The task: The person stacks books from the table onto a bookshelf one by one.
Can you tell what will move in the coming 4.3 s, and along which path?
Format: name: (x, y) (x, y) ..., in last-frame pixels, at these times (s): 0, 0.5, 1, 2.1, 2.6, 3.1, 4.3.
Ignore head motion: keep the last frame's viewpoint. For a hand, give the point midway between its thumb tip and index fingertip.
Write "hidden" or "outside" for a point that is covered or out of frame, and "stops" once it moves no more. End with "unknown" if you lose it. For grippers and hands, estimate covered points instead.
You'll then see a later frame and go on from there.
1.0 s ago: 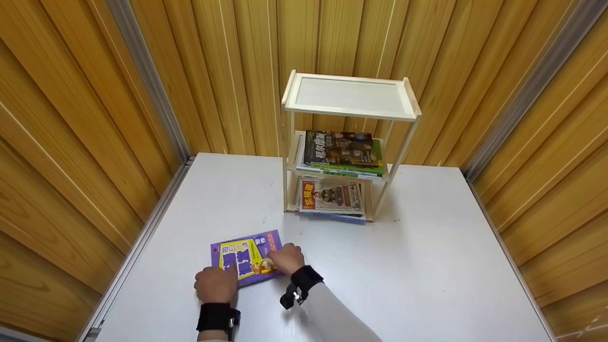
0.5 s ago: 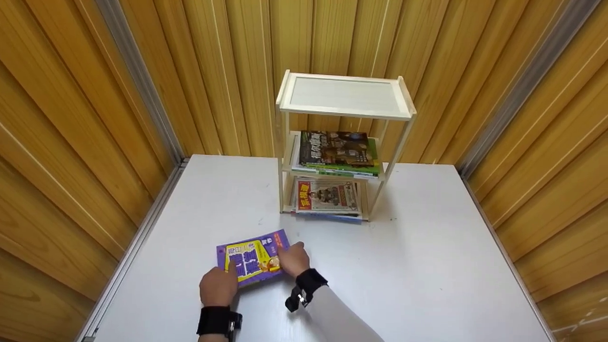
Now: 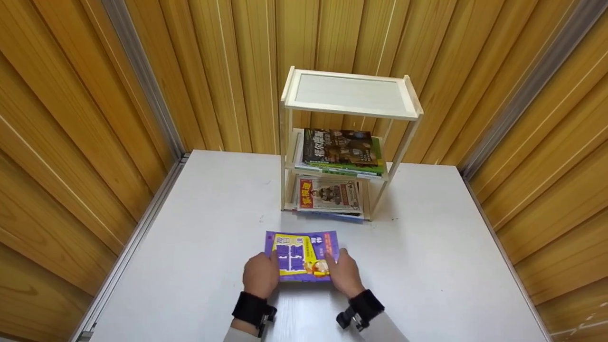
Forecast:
purple and yellow book: (301, 256) (335, 272) (339, 276) (334, 262) (336, 233) (335, 203) hidden
left hand: (278, 263) (309, 275) (312, 279) (307, 261) (308, 229) (313, 206) unknown
right hand: (336, 256) (370, 277) (373, 281) (371, 269) (370, 240) (367, 208) unknown

